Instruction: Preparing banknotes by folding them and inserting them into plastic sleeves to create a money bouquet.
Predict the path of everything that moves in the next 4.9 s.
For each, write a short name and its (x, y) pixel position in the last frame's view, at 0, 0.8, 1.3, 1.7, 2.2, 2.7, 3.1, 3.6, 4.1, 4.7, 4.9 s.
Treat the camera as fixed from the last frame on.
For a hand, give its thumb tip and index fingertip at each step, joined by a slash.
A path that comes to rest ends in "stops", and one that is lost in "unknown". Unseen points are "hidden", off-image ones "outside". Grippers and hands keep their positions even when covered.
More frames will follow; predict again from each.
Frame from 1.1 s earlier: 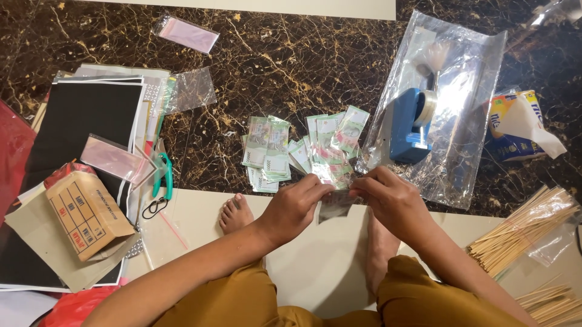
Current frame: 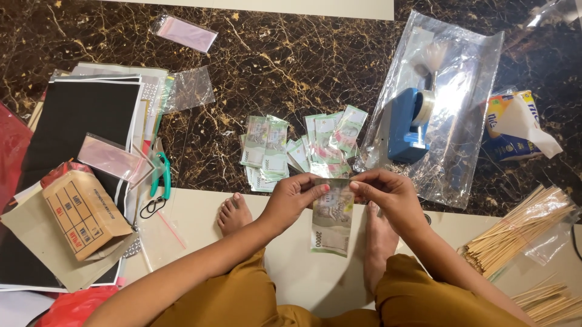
green 20000 banknote in clear plastic sleeve: (332, 216) (332, 217) (328, 215) (326, 216) (326, 216) (325, 216) (325, 215) (324, 215) (319, 194) (323, 203) (323, 203)
small piece of clear tape: hidden hidden hidden hidden hidden hidden (418, 152) (409, 170) (349, 163) (325, 179) (324, 179)
left hand: (325, 187)/(327, 184) (327, 193)/(336, 181) (322, 191)/(330, 178) (321, 193)/(329, 179) (321, 193)/(329, 180) (320, 193)/(328, 179) (320, 192)/(327, 179) (320, 193)/(328, 179) (312, 181)/(316, 162) (319, 184)/(326, 164) (319, 185)/(327, 167)
right hand: (355, 187)/(356, 179) (356, 186)/(359, 176) (374, 161)/(375, 152) (419, 146)/(428, 146) (422, 141)/(426, 142) (422, 149)/(422, 154) (420, 152)/(423, 155) (413, 172)/(415, 172) (356, 168)/(356, 160) (332, 182)/(334, 175) (329, 182)/(331, 175)

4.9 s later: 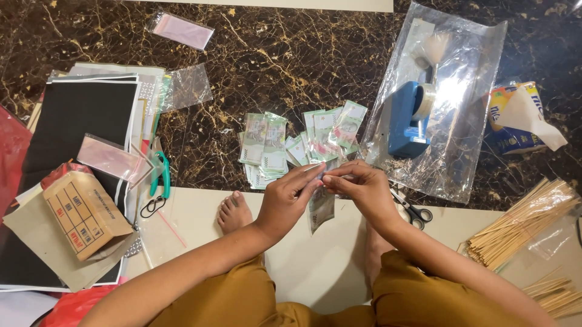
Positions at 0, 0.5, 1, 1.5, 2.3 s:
green 20000 banknote in clear plastic sleeve: (322, 200) (319, 197) (323, 199) (322, 202) (337, 185)
left hand: (318, 182)/(325, 163) (322, 186)/(331, 171) (321, 185)/(327, 169) (320, 188)/(332, 173) (316, 212)/(318, 212)
right hand: (328, 179)/(330, 172) (324, 184)/(330, 179) (325, 182)/(335, 169) (326, 193)/(330, 186) (367, 170)/(365, 162)

